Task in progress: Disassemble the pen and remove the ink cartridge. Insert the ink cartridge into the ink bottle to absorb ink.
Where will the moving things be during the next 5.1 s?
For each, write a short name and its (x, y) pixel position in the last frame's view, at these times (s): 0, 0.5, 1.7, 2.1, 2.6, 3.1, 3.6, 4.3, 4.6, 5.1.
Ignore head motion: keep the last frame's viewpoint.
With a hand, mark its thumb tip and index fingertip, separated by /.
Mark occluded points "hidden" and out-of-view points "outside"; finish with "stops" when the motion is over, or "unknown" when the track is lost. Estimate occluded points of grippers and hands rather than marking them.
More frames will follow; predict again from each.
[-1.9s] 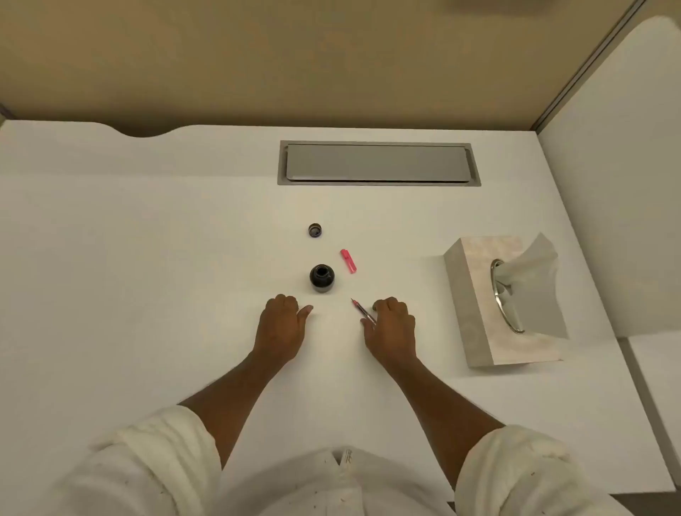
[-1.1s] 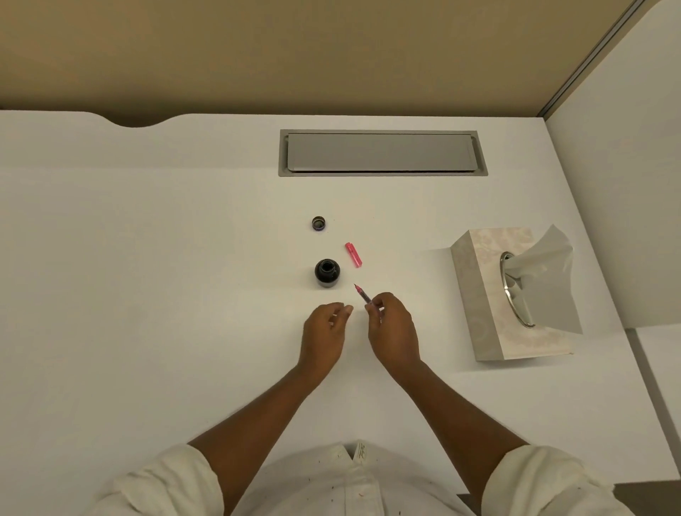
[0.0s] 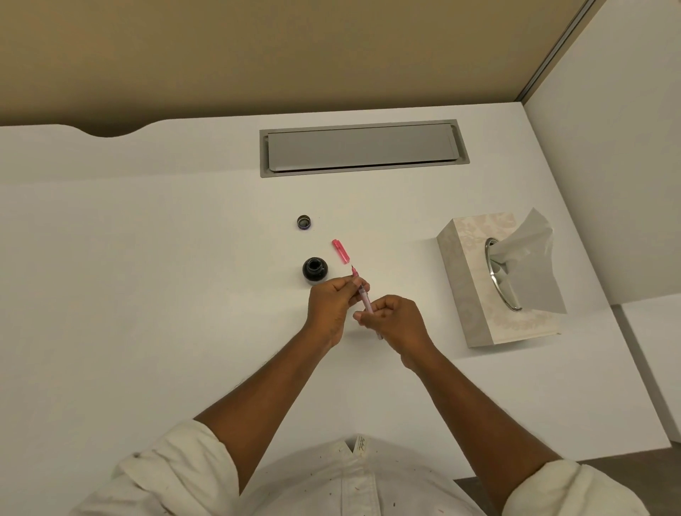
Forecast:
pen nib section with red-ended ink cartridge: (360, 283) (359, 283) (360, 281) (359, 279) (363, 284) (357, 277) (355, 271) stops
translucent pink pen barrel: (370, 311) (372, 315) (374, 303) (376, 304) (384, 315) (402, 328) (403, 316) stops
left hand: (357, 282)/(363, 282) (356, 279)/(364, 278) (355, 273)/(363, 273) (354, 271)/(363, 271) (353, 269)/(361, 270) (340, 258)/(346, 258) (337, 255)/(343, 256) stops
right hand: (358, 306)/(366, 316) (376, 311)/(364, 316) (371, 311)/(377, 304) (373, 317)/(383, 308) (377, 316)/(381, 311) (398, 326)/(394, 323) (403, 321)/(400, 313) (399, 319)/(410, 306) stops

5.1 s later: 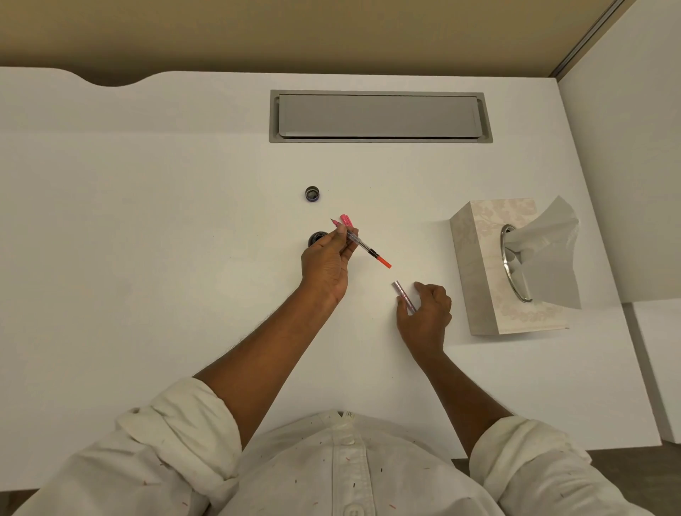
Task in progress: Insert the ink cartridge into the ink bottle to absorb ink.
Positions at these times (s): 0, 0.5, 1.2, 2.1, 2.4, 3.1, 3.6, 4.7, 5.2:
pen nib section with red-ended ink cartridge: (362, 244) (362, 243) (364, 238) (364, 231) (344, 224) (331, 216) (329, 213) (325, 223) (326, 225)
left hand: (345, 230)/(349, 229) (343, 227)/(348, 228) (343, 222)/(349, 221) (325, 268)/(322, 265) (302, 248)/(295, 233) (318, 234)/(324, 225) (319, 228)/(328, 223) (321, 239)/(322, 229) (323, 240)/(324, 228)
right hand: (401, 301)/(415, 288) (398, 301)/(414, 288) (383, 260)/(392, 252) (352, 235)/(362, 229) (336, 221)/(348, 219) (327, 225)/(329, 214) (328, 220)/(330, 210) (329, 232)/(327, 223) (335, 233)/(328, 223)

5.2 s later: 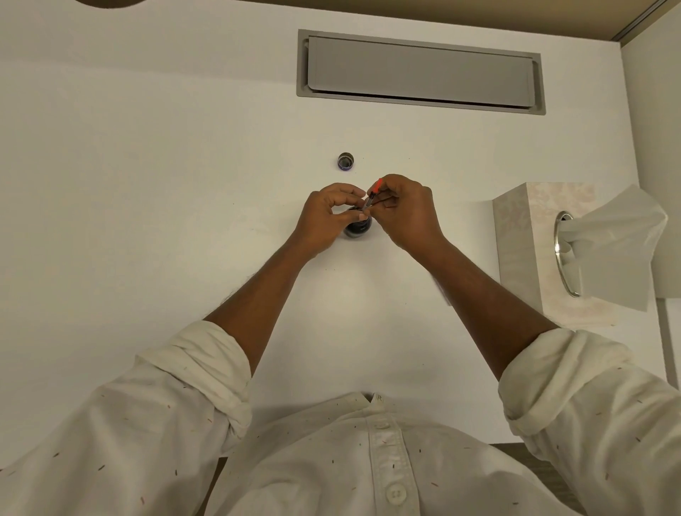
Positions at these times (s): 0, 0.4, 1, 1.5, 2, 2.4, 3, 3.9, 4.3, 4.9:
right hand: (378, 210)/(372, 198) (383, 209)/(377, 192) (369, 204)/(376, 186) (370, 202)/(376, 190) (368, 204)/(375, 190) (365, 205)/(374, 191) (432, 161)/(430, 170) (383, 188)/(375, 177) (381, 185)/(376, 183) (377, 184)/(377, 190)

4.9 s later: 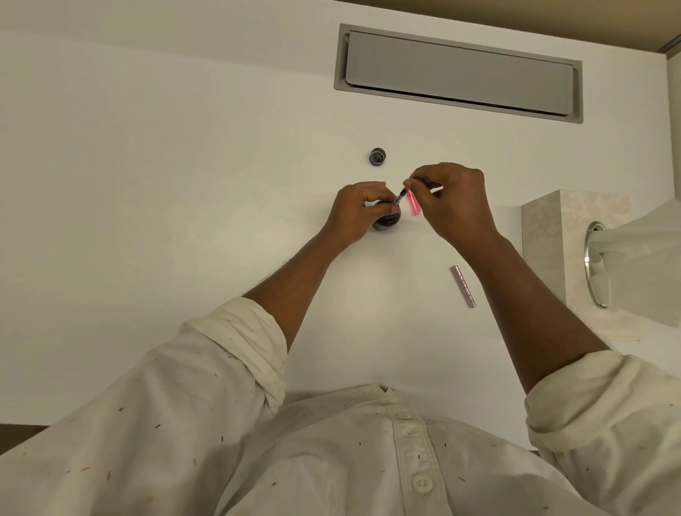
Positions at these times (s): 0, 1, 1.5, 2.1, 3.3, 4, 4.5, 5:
right hand: (413, 179)/(411, 186) (417, 180)/(415, 184) (421, 180)/(414, 170) (418, 181)/(413, 185) (412, 181)/(415, 187) (415, 181)/(412, 187) (418, 181)/(410, 175) (415, 180)/(413, 187)

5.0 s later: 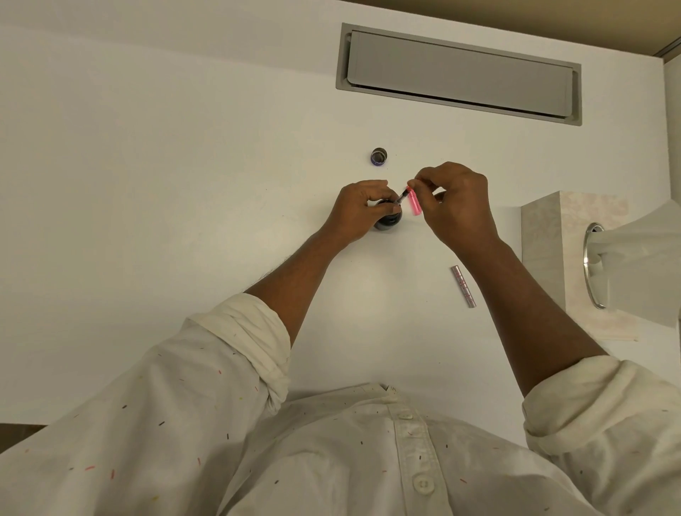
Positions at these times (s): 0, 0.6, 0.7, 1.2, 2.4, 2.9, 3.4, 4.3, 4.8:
right hand: (418, 180)/(416, 187) (424, 181)/(416, 179) (424, 181)/(418, 183) (415, 179)/(416, 182) (420, 181)/(415, 174) (417, 177)/(416, 185) (421, 179)/(414, 179) (420, 181)/(414, 179) (413, 180)/(414, 172)

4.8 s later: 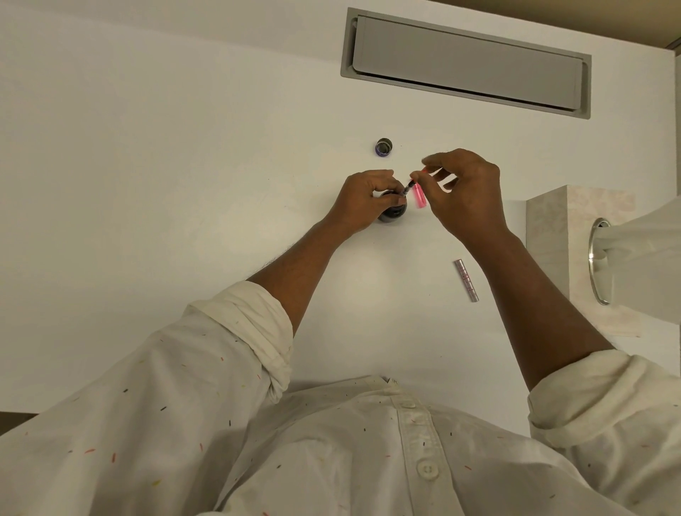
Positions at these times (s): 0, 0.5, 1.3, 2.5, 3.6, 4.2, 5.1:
right hand: (420, 172)/(421, 163) (425, 170)/(423, 176) stops

